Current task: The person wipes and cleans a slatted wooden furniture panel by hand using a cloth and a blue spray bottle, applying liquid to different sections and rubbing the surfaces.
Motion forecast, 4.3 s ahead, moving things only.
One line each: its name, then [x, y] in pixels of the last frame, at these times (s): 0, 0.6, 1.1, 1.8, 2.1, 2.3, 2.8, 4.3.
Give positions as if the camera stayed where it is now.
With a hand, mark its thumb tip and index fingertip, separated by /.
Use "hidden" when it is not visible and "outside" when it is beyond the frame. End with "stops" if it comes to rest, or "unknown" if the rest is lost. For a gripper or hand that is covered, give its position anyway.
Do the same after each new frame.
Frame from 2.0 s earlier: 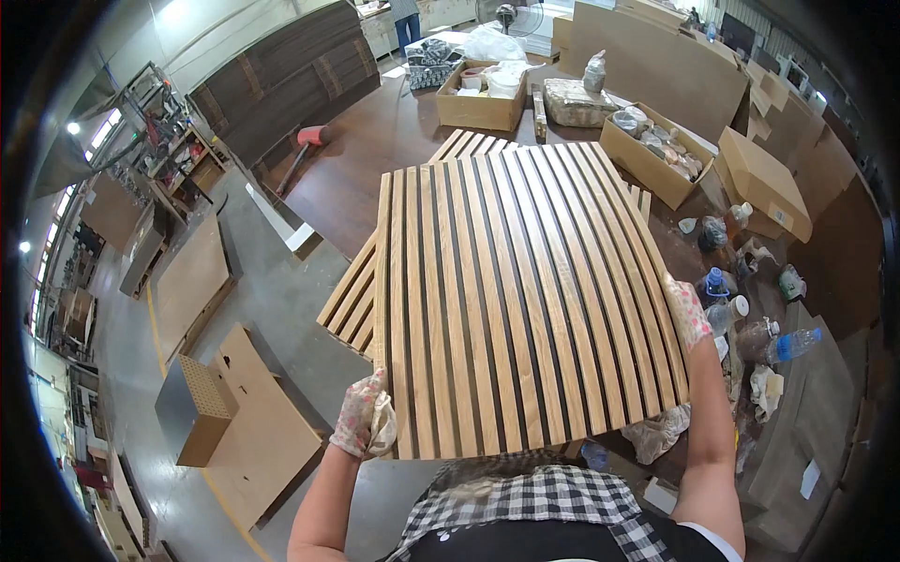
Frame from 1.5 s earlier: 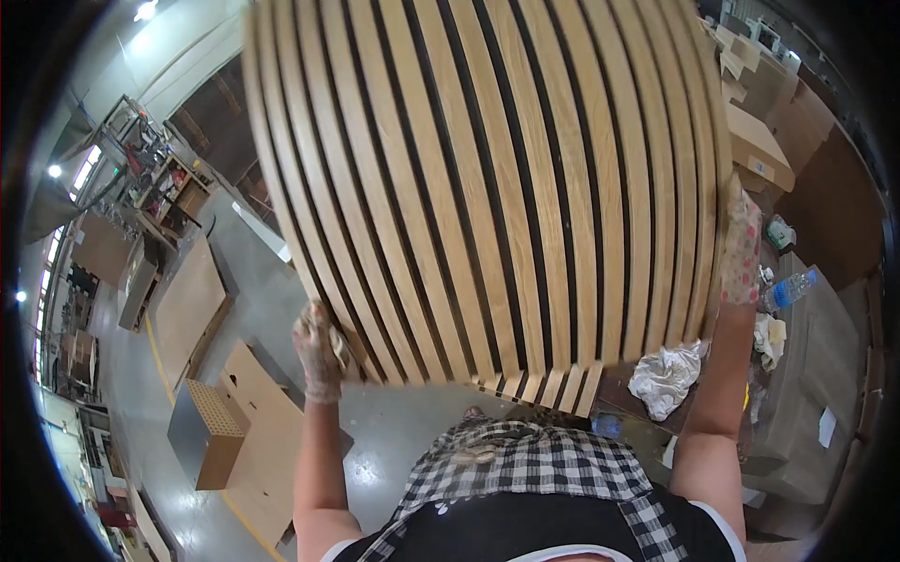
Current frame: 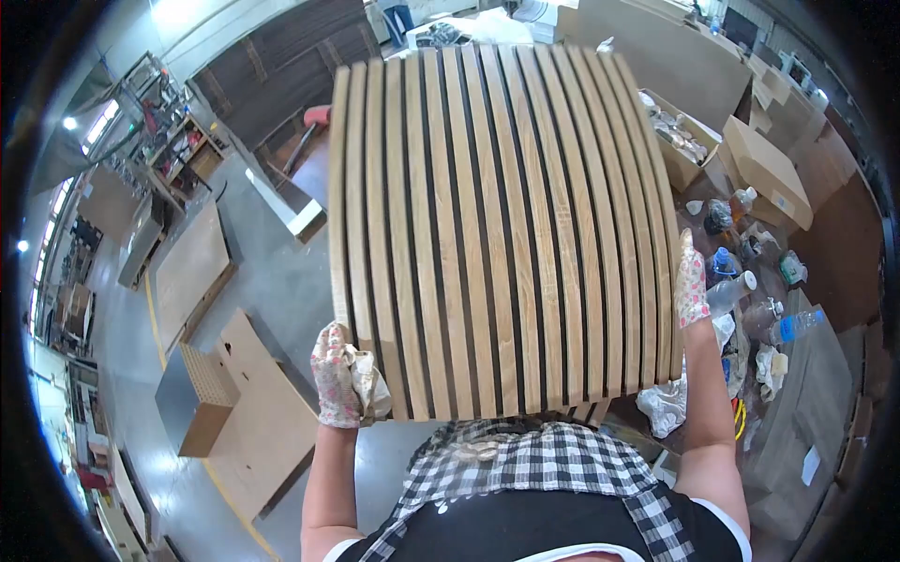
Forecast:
slatted wooden panel with black back: [503, 232] [505, 280] [498, 275] [515, 266] [503, 277] [501, 279] [489, 279] [362, 337]
crumpled off-white wiping cloth: [368, 384] [390, 417] [374, 327] [393, 412] [375, 409] [357, 396] [343, 391] [351, 455]
left hand: [335, 330]/[346, 326] [376, 371]/[379, 359] [376, 327]/[361, 302] [395, 372]/[402, 367] [377, 360]/[386, 362] [355, 344]/[369, 348] [341, 336]/[358, 342] [321, 443]/[340, 443]
right hand: [688, 231]/[662, 237] [653, 262]/[656, 264] [668, 256]/[664, 249] [670, 256]/[670, 260] [655, 266]/[648, 258] [648, 252]/[643, 250] [633, 228]/[623, 242] [574, 121]/[553, 110]

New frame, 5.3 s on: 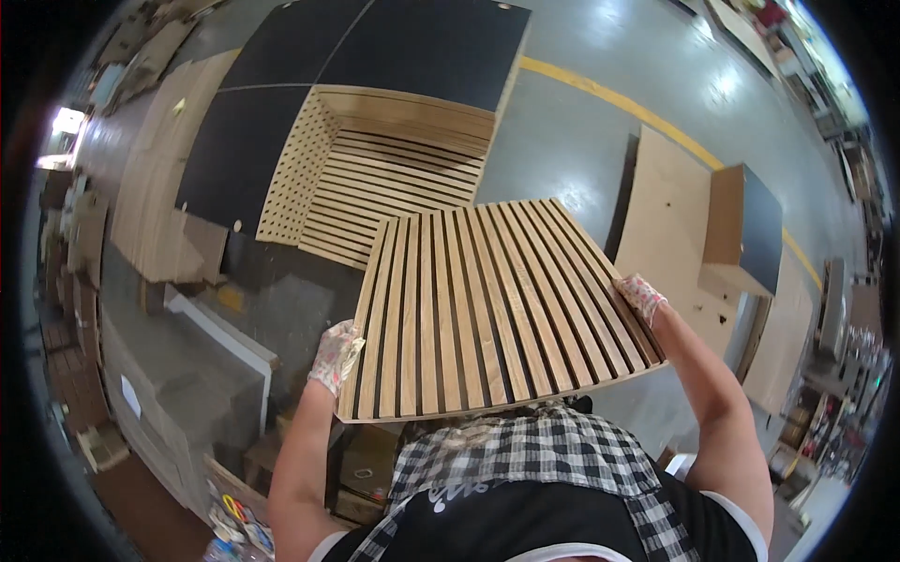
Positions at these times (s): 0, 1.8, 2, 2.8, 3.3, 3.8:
slatted wooden panel with black back: [485, 302] [429, 226] [394, 220] [404, 222] [399, 225] [397, 202]
crumpled off-white wiping cloth: [353, 351] [364, 323] [354, 316] [394, 313] [396, 320] [391, 296]
left hand: [359, 326]/[367, 325] [351, 300]/[347, 287] [334, 308]/[328, 303] [370, 291]/[383, 297] [374, 298]/[384, 300] [363, 278]/[367, 283]
right hand: [613, 281]/[611, 297] [524, 140]/[518, 130] [488, 152]/[490, 141] [450, 152]/[458, 138] [494, 190]/[503, 194] [497, 196]/[501, 203]

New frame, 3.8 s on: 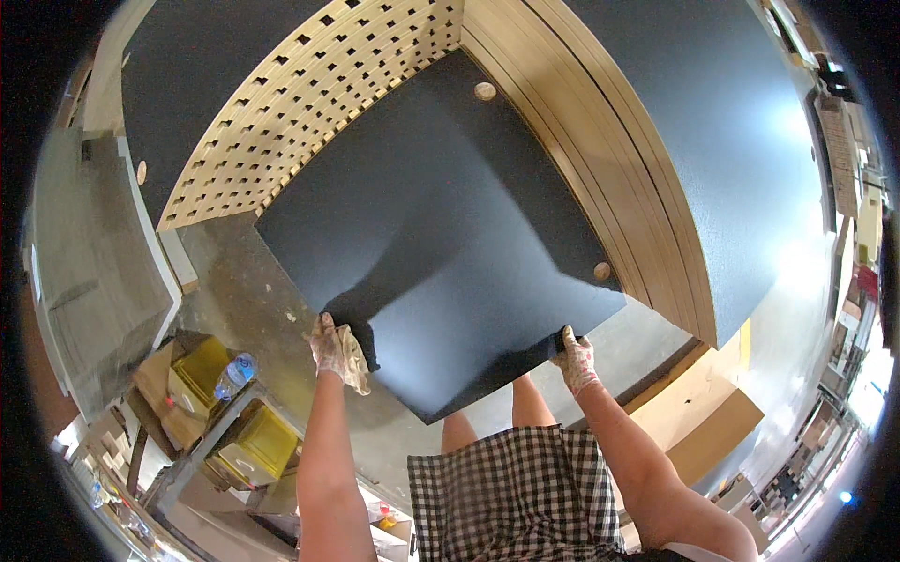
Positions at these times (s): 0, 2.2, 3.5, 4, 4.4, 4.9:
slatted wooden panel with black back: [439, 232] [254, 248] [369, 257] [454, 290] [219, 494] [219, 494]
crumpled off-white wiping cloth: [353, 358] [290, 238] [440, 224] [545, 296] [430, 452] [619, 281]
left hand: [327, 313]/[330, 312] [428, 320]/[384, 319] [391, 331]/[352, 336] [381, 340]/[359, 332] [410, 445]/[410, 438] [477, 489]/[473, 476]
right hand: [568, 326]/[565, 330] [292, 216]/[284, 218] [454, 232]/[450, 206] [548, 319]/[561, 301] [489, 410]/[475, 404] [587, 266]/[575, 261]

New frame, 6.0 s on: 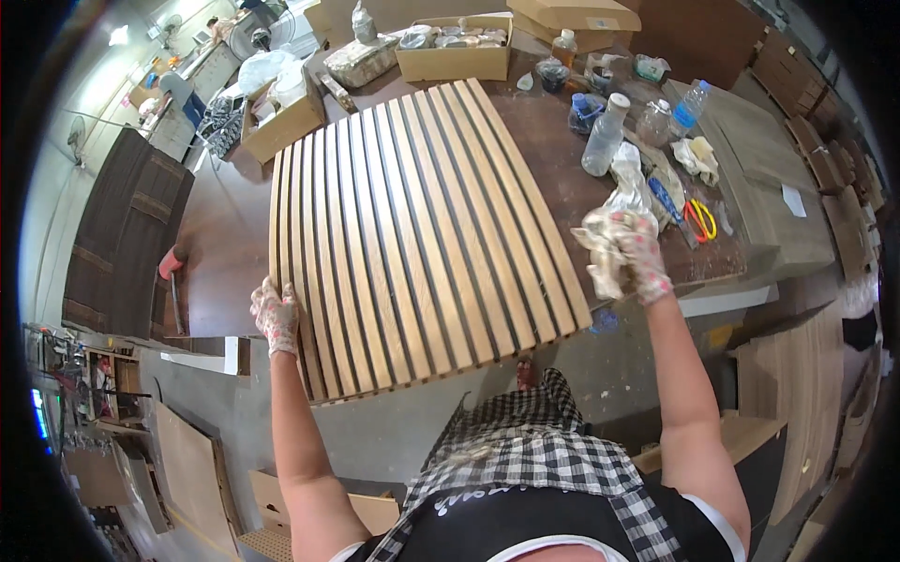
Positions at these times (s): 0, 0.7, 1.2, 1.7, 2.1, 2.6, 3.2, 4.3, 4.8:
slatted wooden panel with black back: [415, 232] [455, 240] [449, 222] [434, 201] [406, 187] [365, 168] [395, 247] [411, 257] [403, 258]
crumpled off-white wiping cloth: [605, 250] [549, 240] [623, 279] [663, 280] [646, 233] [608, 213] [568, 225] [534, 340] [414, 343]
left hand: [283, 288]/[262, 280] [285, 332]/[285, 338] [242, 325]/[253, 302] [195, 393]/[153, 380] [140, 395]/[132, 348] [156, 355]/[156, 316] [234, 311]/[243, 303] [302, 303]/[282, 288] [307, 296]/[289, 279]
right hand: [609, 229]/[605, 222] [537, 203]/[552, 205] [665, 219]/[650, 214] [696, 215]/[721, 193] [690, 156]/[691, 144] [645, 160]/[646, 151] [555, 160]/[550, 156] [533, 331]/[524, 311] [426, 345]/[410, 328]

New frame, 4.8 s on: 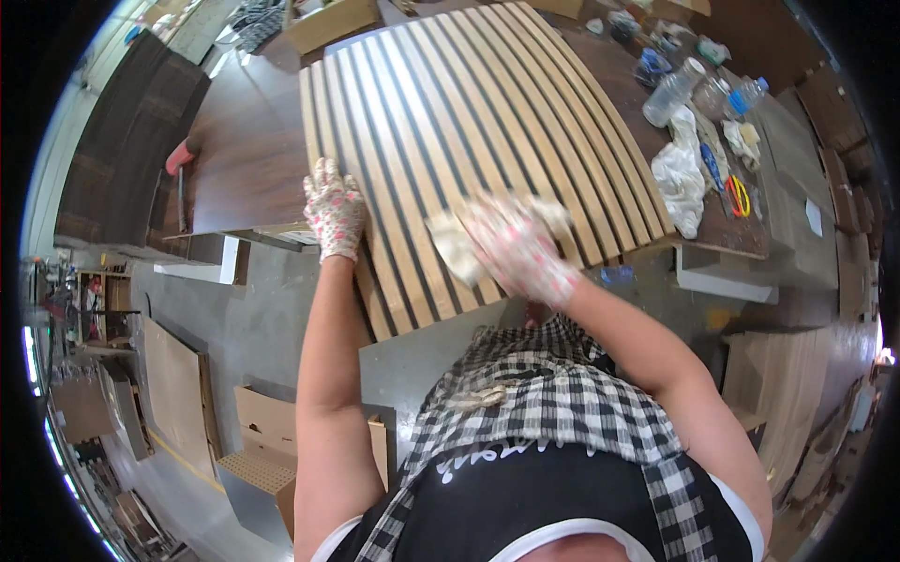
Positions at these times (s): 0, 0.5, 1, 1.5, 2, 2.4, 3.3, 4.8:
crumpled off-white wiping cloth: [478, 236] [493, 305] [618, 278] [546, 179] [564, 126] [567, 126] [576, 121] [528, 30]
pale yellow sponge block: [748, 135] [748, 135] [748, 135] [748, 135] [748, 135] [641, 107] [534, 0] [650, 202]
left hand: [352, 175]/[334, 156] [333, 242]/[317, 228] [290, 245]/[280, 223] [544, 165]/[567, 140] [558, 111]/[571, 99] [572, 113]/[575, 104] [582, 116]/[586, 109] [539, 28]/[530, 19]
right hand: [491, 241]/[476, 218] [509, 287]/[488, 280] [642, 274]/[636, 268] [685, 193]/[678, 181] [755, 148]/[770, 140] [655, 116]/[654, 91] [542, 3]/outside [657, 214]/[668, 200]

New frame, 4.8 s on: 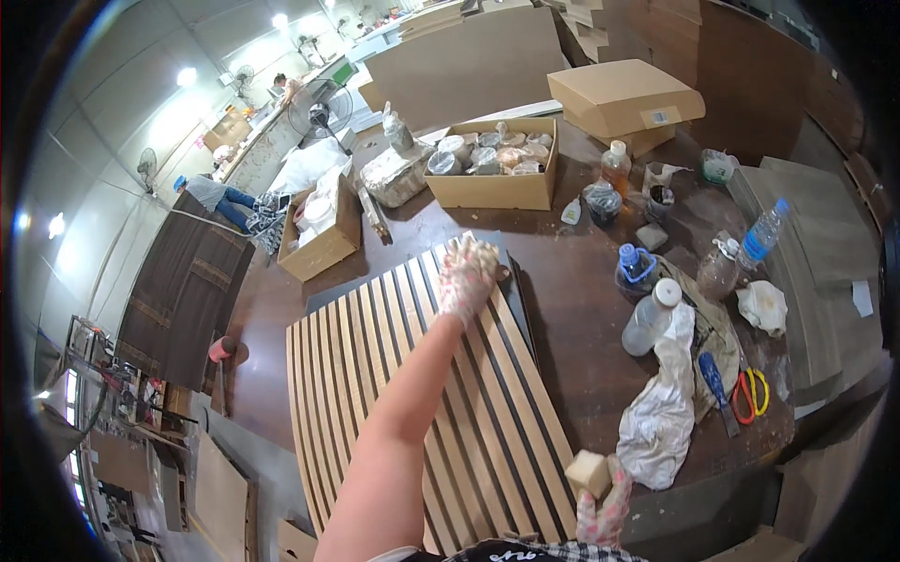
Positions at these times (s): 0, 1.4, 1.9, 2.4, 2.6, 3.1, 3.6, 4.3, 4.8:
crumpled off-white wiping cloth: [478, 261] [596, 536] outside [357, 558] [369, 557] outside [289, 510] [291, 351] [308, 316]
pale yellow sponge block: [588, 473] [539, 424] [320, 555] [326, 535] [309, 456] [290, 302] [292, 407] [315, 430] [315, 432]
left hand: [488, 258]/[481, 243] [584, 545]/[609, 539] outside outside/[364, 553] outside/[377, 559] outside [285, 510]/[293, 503] [298, 352]/[294, 340] [306, 312]/[311, 318]
right hand: [584, 494]/[616, 463] [557, 440]/[559, 398] [333, 556]/[314, 549] [346, 538]/[323, 535] [320, 455]/[303, 452] [295, 302]/[284, 294] [299, 410]/[288, 392] [322, 437]/[323, 410] [322, 441]/[324, 413]

